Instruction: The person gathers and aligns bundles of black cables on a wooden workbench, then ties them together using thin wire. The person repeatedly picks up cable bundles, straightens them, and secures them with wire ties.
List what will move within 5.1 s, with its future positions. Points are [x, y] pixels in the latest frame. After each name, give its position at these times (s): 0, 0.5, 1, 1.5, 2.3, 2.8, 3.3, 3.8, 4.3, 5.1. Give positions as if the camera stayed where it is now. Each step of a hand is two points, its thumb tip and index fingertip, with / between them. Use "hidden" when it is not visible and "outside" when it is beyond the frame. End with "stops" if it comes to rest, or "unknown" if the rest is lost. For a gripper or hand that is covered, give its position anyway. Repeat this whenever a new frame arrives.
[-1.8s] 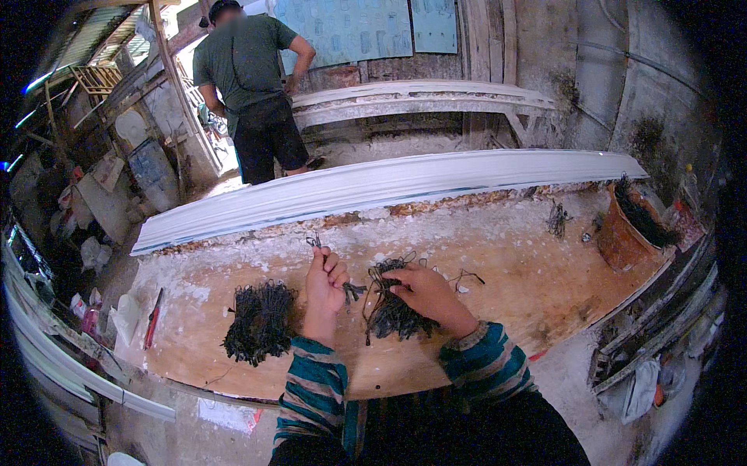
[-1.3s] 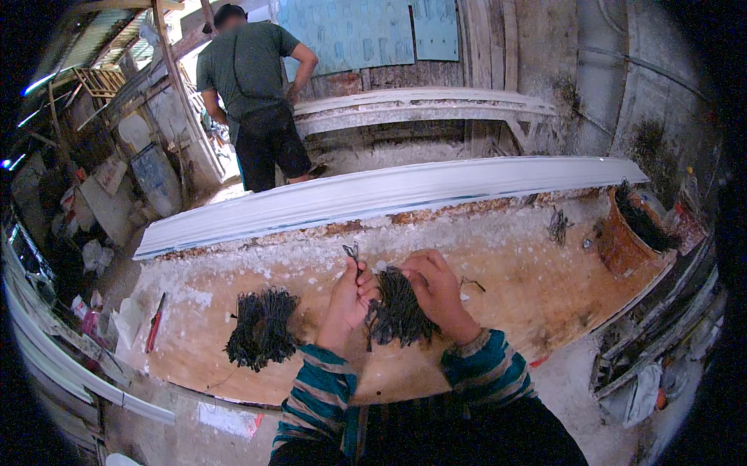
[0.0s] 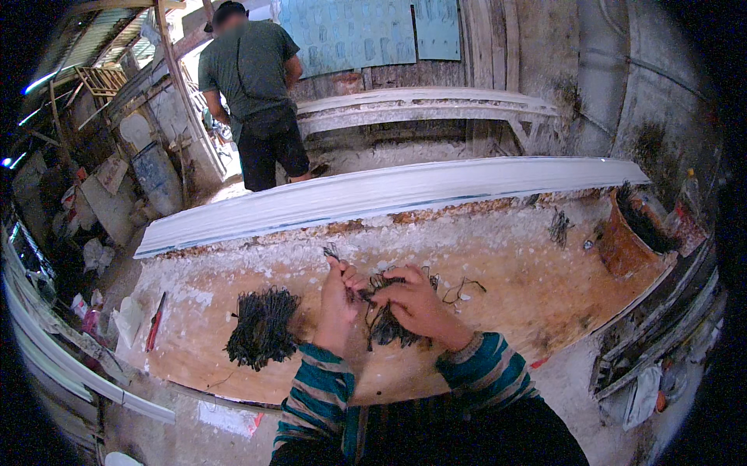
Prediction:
small bundle of black looped cables: [347, 276] [344, 274] [351, 278] [346, 275] [360, 271] [368, 273] [364, 276] [356, 279] [339, 272] [389, 280]
left hand: [327, 257]/[342, 268] [328, 253]/[344, 267] [340, 253]/[353, 269] [334, 252]/[347, 268] [345, 254]/[371, 259] [369, 259]/[385, 259] [355, 258]/[369, 270] [339, 259]/[357, 269] [327, 253]/[339, 258] [383, 266]/[399, 280]
right hand: [397, 301]/[378, 296] [397, 322]/[392, 312] [393, 312]/[390, 302] [404, 292]/[398, 286] [384, 305]/[378, 300] [382, 310]/[378, 306] [379, 311]/[372, 304] [378, 310]/[373, 303] [411, 311]/[398, 303] [408, 282]/[399, 270]

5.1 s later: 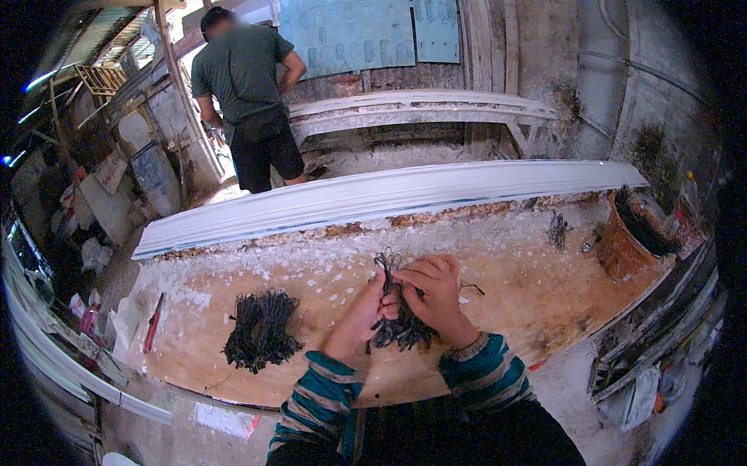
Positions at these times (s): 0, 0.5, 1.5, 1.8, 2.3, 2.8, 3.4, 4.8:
small bundle of black looped cables: [388, 283] [389, 284] [346, 278] [355, 279] [370, 279] [337, 277] [372, 276] [354, 277]
left hand: [381, 268]/[397, 283] [388, 273]/[404, 288] [338, 259]/[351, 265] [352, 260]/[368, 266] [366, 266]/[380, 277] [321, 255]/[336, 267] [370, 266]/[388, 273] [341, 259]/[355, 277]
right hand: [407, 285]/[397, 273] [401, 288]/[394, 267] [407, 302]/[414, 294] [405, 283]/[409, 282] [387, 295]/[389, 294] [408, 307]/[410, 295] [394, 288]/[393, 276] [400, 294]/[393, 279]

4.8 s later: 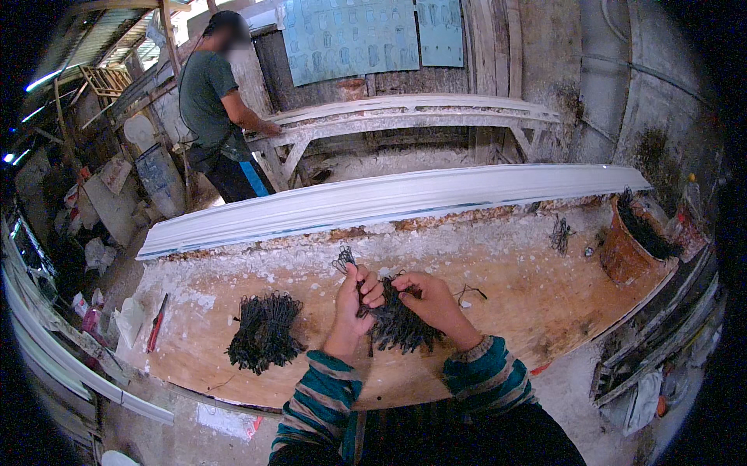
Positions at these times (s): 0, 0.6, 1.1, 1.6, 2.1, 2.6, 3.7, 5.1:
small bundle of black looped cables: [357, 281] [351, 279] [373, 282] [371, 283] [345, 281] [359, 283] [341, 281] [373, 283]
left hand: [345, 263]/[358, 281] [347, 262]/[363, 271] [359, 264]/[389, 276] [361, 267]/[377, 280] [332, 260]/[348, 268] [349, 262]/[368, 271] [335, 262]/[344, 264] [368, 268]/[387, 266]
right hand: [403, 298]/[396, 282] [405, 313]/[399, 307] [394, 310]/[385, 306] [392, 316]/[378, 312] [403, 312]/[390, 303] [403, 293]/[391, 284] [400, 308]/[388, 301] [394, 309]/[379, 304]

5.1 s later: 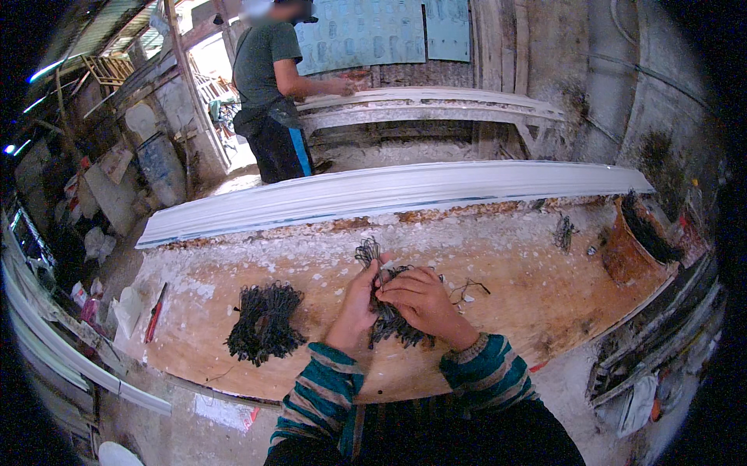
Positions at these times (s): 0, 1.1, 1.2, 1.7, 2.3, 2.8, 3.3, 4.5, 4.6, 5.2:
small bundle of black looped cables: [376, 275] [348, 272] [345, 271] [353, 273] [367, 276] [381, 278] [379, 278] [346, 273] [348, 273] [371, 273]
left hand: [371, 259]/[390, 258] [338, 253]/[353, 253] [337, 252]/[352, 252] [346, 253]/[362, 254] [363, 257]/[379, 260] [379, 263]/[398, 269] [379, 264]/[396, 270] [338, 252]/[350, 255] [340, 252]/[353, 255] [371, 259]/[385, 264]
right hand: [397, 301]/[382, 296] [401, 311]/[394, 302] [396, 317]/[389, 308] [398, 301]/[394, 297] [403, 288]/[394, 278] [393, 300]/[381, 286] [392, 301]/[379, 291] [386, 310]/[384, 304] [393, 297]/[391, 289] [393, 298]/[387, 293]

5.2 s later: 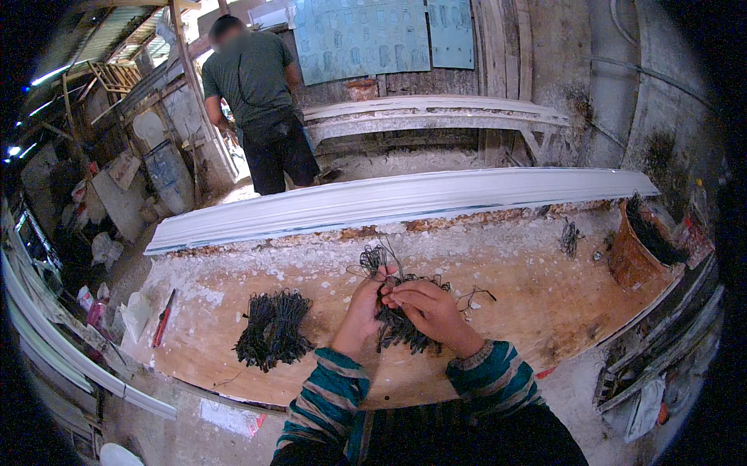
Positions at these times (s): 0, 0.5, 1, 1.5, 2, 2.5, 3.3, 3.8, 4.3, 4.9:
small bundle of black looped cables: [379, 281] [378, 279] [378, 278] [378, 278] [374, 281] [343, 277] [378, 278] [374, 282] [348, 279] [363, 281]
left hand: [379, 267]/[393, 271] [374, 267]/[386, 266] [371, 264]/[386, 270] [373, 265]/[389, 269] [371, 263]/[381, 266] [324, 256]/[343, 264] [367, 261]/[388, 271] [371, 264]/[384, 271] [338, 259]/[351, 264] [356, 260]/[370, 267]
right hand: [401, 305]/[395, 299] [404, 300]/[399, 292] [394, 316]/[385, 310] [388, 321]/[385, 309] [389, 320]/[387, 308] [407, 312]/[397, 303] [397, 307]/[391, 301] [392, 317]/[388, 307] [395, 324]/[392, 314] [399, 328]/[395, 324]

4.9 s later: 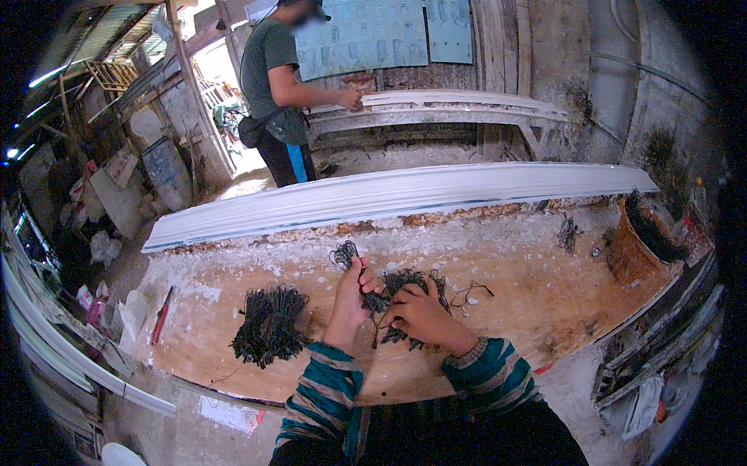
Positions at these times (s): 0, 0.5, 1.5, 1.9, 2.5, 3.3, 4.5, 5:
small bundle of black looped cables: [360, 276] [352, 275] [371, 276] [345, 270] [343, 272] [375, 276] [367, 277] [347, 274]
left hand: [352, 255]/[366, 262] [344, 254]/[357, 260] [367, 259]/[381, 268] [333, 252]/[346, 257] [331, 254]/[344, 258] [374, 261]/[387, 265] [360, 259]/[373, 259] [335, 255]/[346, 257]
right hand: [396, 324]/[392, 320] [406, 286]/[406, 280] [394, 312]/[390, 303] [404, 294]/[401, 284] [396, 318]/[390, 305] [402, 288]/[396, 278] [395, 297]/[391, 288] [398, 322]/[397, 312]

